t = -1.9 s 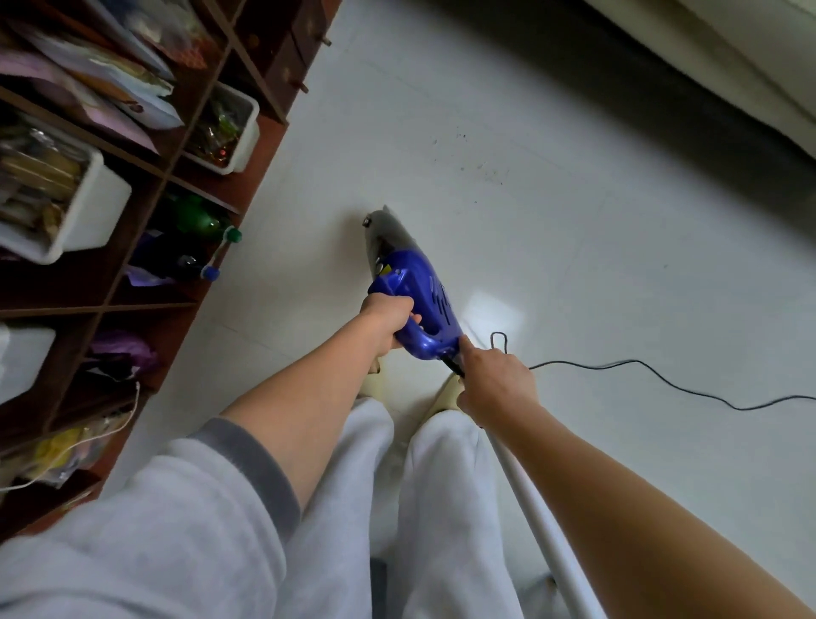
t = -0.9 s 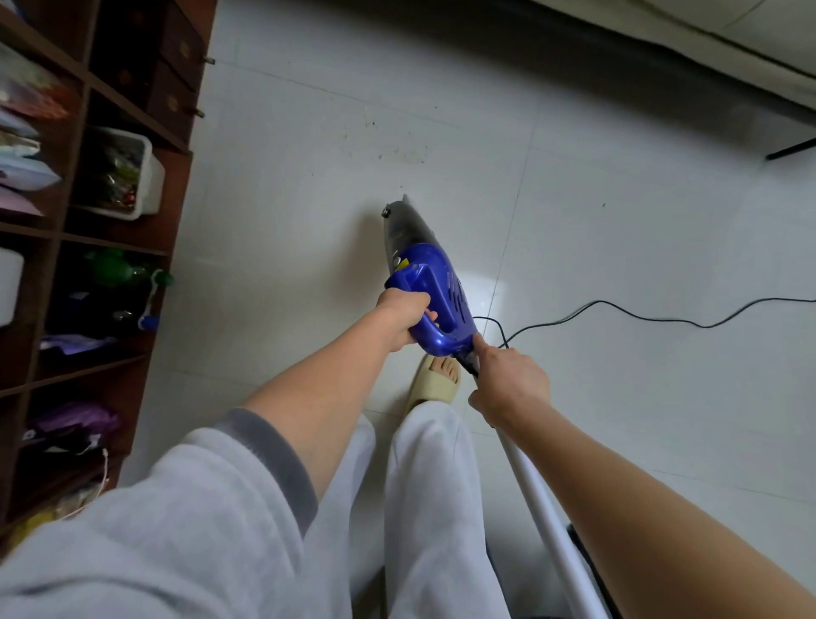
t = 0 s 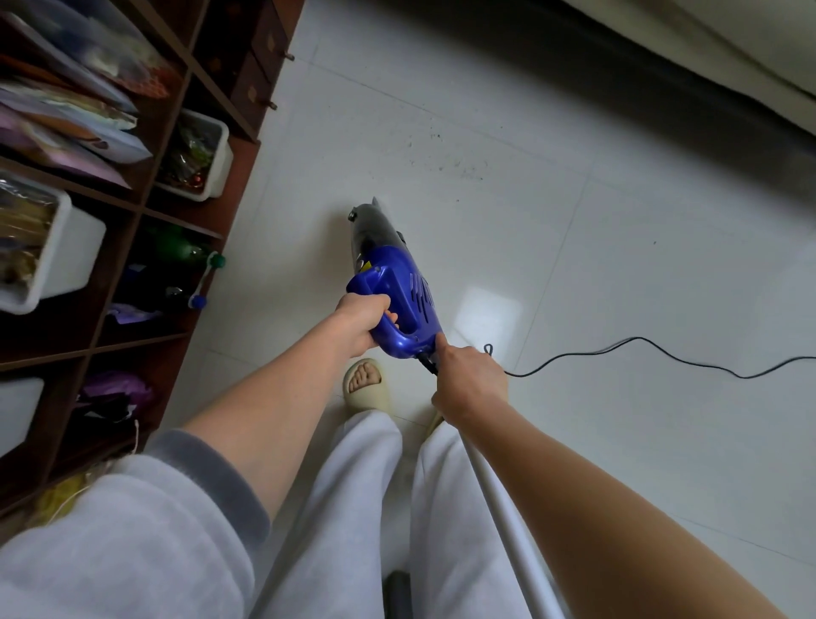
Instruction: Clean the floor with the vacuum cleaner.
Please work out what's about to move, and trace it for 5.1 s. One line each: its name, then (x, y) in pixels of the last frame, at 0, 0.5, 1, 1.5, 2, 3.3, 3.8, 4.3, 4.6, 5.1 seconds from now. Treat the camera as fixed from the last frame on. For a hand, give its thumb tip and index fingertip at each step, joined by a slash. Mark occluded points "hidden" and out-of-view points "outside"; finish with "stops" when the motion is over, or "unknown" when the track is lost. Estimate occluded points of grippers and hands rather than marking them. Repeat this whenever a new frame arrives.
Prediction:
blue corded stick vacuum cleaner: (399, 295) (334, 266) (342, 260) (373, 264) (404, 272) (537, 303) (507, 286) (381, 248) (338, 233) (268, 222)
left hand: (387, 311)/(389, 305) (327, 286)/(332, 278) (329, 279)/(335, 274) (359, 284)/(364, 277) (391, 290)/(391, 284) (526, 313)/(518, 309) (500, 281)/(497, 289) (374, 247)/(377, 251) (332, 237)/(334, 240) (262, 231)/(262, 231)
right hand: (456, 378)/(441, 343) (397, 334)/(383, 299) (393, 335)/(384, 296) (427, 345)/(414, 304) (452, 361)/(440, 319) (555, 398)/(554, 363) (524, 390)/(524, 349) (402, 351)/(402, 313) (361, 333)/(361, 293) (306, 314)/(301, 273)

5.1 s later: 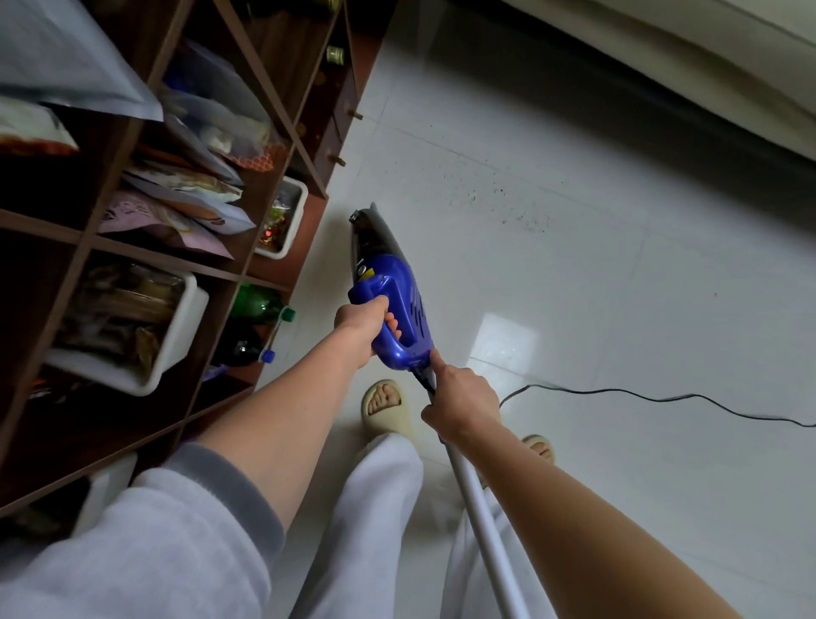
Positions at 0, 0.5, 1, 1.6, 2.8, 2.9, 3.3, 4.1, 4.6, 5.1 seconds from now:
blue corded stick vacuum cleaner: (396, 305) (366, 310) (375, 264) (426, 238) (541, 267) (550, 270) (577, 284) (630, 319) (587, 298) (661, 352)
left hand: (386, 312)/(389, 314) (355, 318)/(362, 322) (361, 269)/(367, 273) (410, 245)/(419, 248) (523, 271)/(530, 274) (529, 274)/(536, 276) (555, 288)/(560, 290) (608, 319)/(614, 321) (560, 297)/(571, 298) (636, 349)/(642, 353)
right hand: (441, 402)/(428, 356) (432, 389)/(411, 342) (432, 338)/(416, 299) (482, 320)/(463, 282) (588, 364)/(569, 325) (594, 364)/(577, 330) (619, 381)/(603, 344) (648, 421)/(644, 390) (609, 394)/(600, 362) (672, 457)/(667, 419)

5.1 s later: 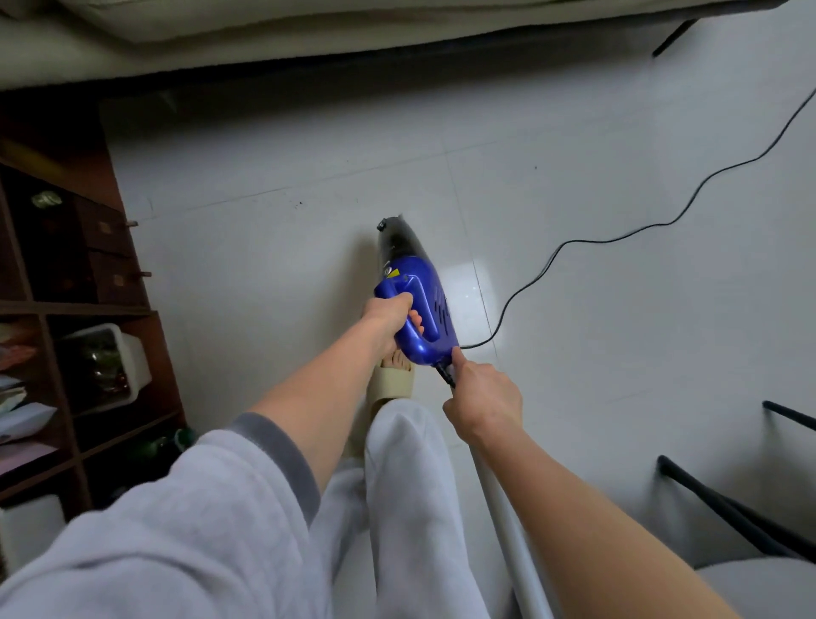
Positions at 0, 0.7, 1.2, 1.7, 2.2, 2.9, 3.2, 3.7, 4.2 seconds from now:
blue corded stick vacuum cleaner: (422, 304) (419, 334) (382, 306) (365, 290) (395, 267) (409, 241) (364, 262) (290, 284) (263, 294)
left hand: (410, 310)/(414, 311) (407, 341)/(411, 340) (372, 314)/(376, 313) (355, 302)/(360, 299) (386, 277)/(390, 277) (401, 251)/(406, 252) (356, 277)/(359, 277) (284, 303)/(285, 302) (256, 310)/(264, 310)
right hand: (467, 391)/(456, 357) (470, 422)/(457, 376) (431, 389)/(421, 359) (417, 371)/(404, 336) (447, 348)/(432, 306) (464, 318)/(450, 285) (429, 331)/(406, 286) (356, 339)/(334, 302) (324, 352)/(303, 312)

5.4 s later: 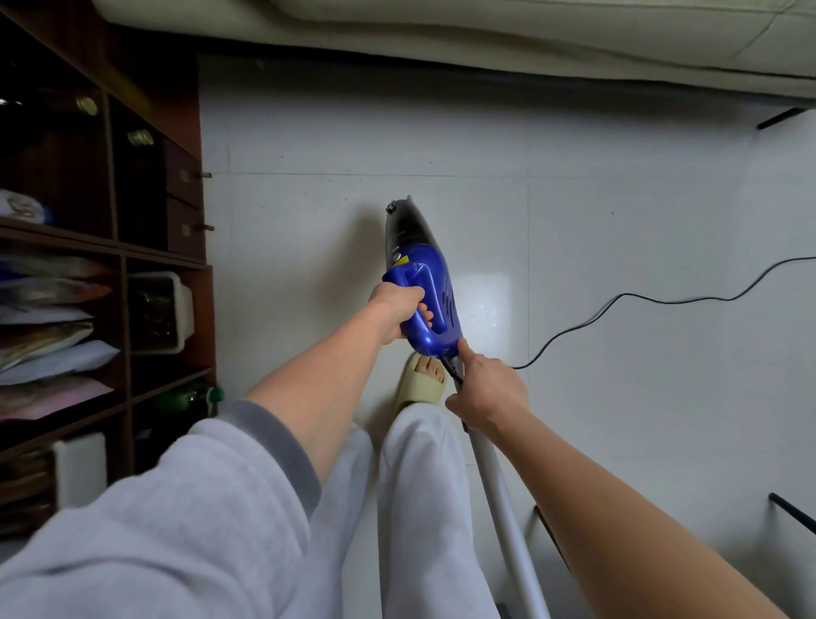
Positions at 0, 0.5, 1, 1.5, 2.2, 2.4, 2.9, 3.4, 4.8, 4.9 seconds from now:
blue corded stick vacuum cleaner: (428, 294) (349, 298) (284, 305) (230, 316) (218, 286) (208, 279) (209, 259) (200, 222) (241, 309) (243, 304)
left hand: (419, 298)/(419, 299) (344, 304)/(346, 305) (282, 314)/(287, 314) (231, 335)/(235, 332) (218, 309)/(217, 303) (210, 300)/(208, 295) (209, 277)/(209, 274) (198, 235)/(202, 235) (240, 322)/(248, 319) (243, 316)/(252, 313)
right hand: (465, 396)/(457, 348) (400, 394)/(389, 351) (348, 383)/(332, 341) (310, 352)/(281, 317) (300, 318)/(266, 281) (290, 315)/(259, 277) (283, 298)/(260, 264) (272, 277)/(250, 236) (321, 344)/(291, 314) (325, 343)/(296, 314)

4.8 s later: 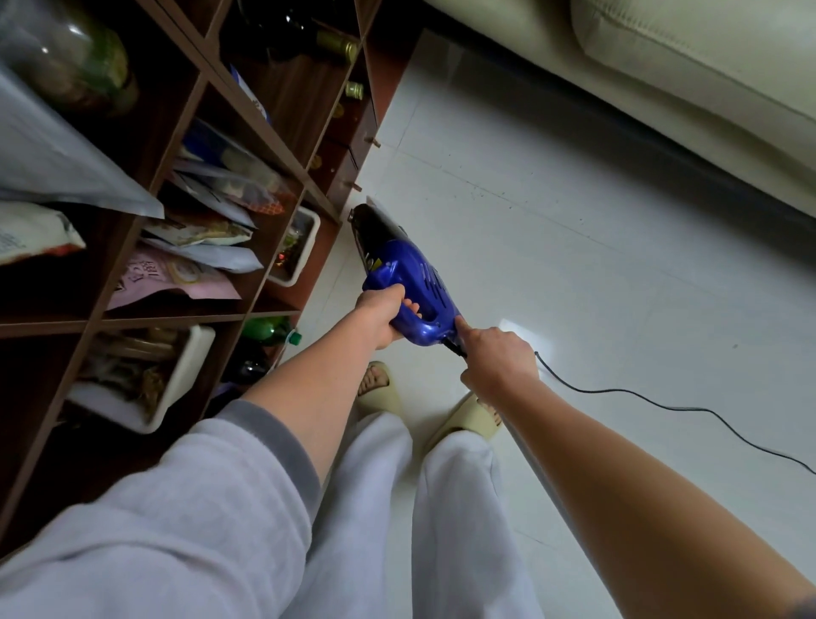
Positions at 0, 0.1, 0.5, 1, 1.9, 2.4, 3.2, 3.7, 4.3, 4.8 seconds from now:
blue corded stick vacuum cleaner: (414, 287) (418, 284) (434, 265) (457, 236) (506, 215) (528, 241) (606, 287) (669, 323) (648, 288) (578, 241)
left hand: (405, 298)/(408, 297) (409, 294)/(413, 293) (425, 275)/(429, 275) (445, 246)/(447, 246) (496, 222)/(497, 224) (517, 245)/(521, 247) (595, 289)/(594, 292) (659, 326)/(656, 327) (632, 287)/(636, 291) (564, 244)/(569, 248)
right hand: (479, 356)/(458, 313) (482, 356)/(461, 315) (493, 338)/(477, 295) (500, 314)/(489, 271) (521, 304)/(522, 261) (523, 332)/(528, 294) (588, 375)/(601, 336) (641, 411)/(658, 372) (628, 376)/(635, 345) (584, 333)/(583, 300)

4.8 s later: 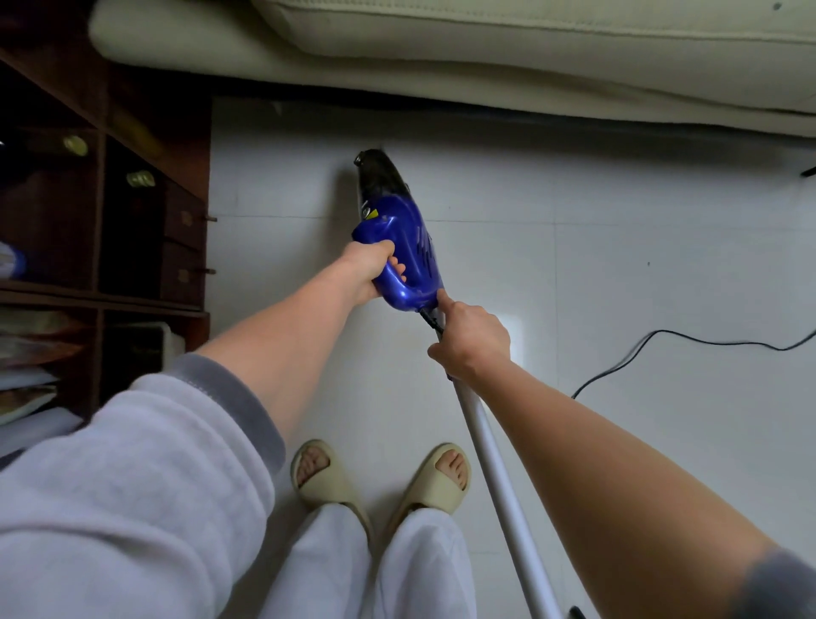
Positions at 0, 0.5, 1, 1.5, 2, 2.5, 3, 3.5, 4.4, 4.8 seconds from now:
blue corded stick vacuum cleaner: (399, 246) (284, 273) (248, 297) (289, 298) (364, 287) (443, 304) (500, 325) (560, 338) (464, 322) (473, 342)
left hand: (392, 253)/(395, 257) (278, 287)/(278, 286) (243, 310)/(246, 308) (285, 310)/(290, 308) (353, 295)/(356, 294) (427, 311)/(434, 312) (480, 329)/(488, 330) (539, 344)/(547, 346) (447, 330)/(452, 332) (451, 355)/(459, 353)
right hand: (450, 343)/(438, 305) (361, 352)/(340, 313) (324, 380)/(307, 342) (364, 391)/(345, 349) (420, 386)/(409, 345) (491, 413)/(482, 370) (543, 436)/(535, 393) (599, 452)/(590, 402) (500, 438)/(493, 388) (519, 458)/(511, 402)

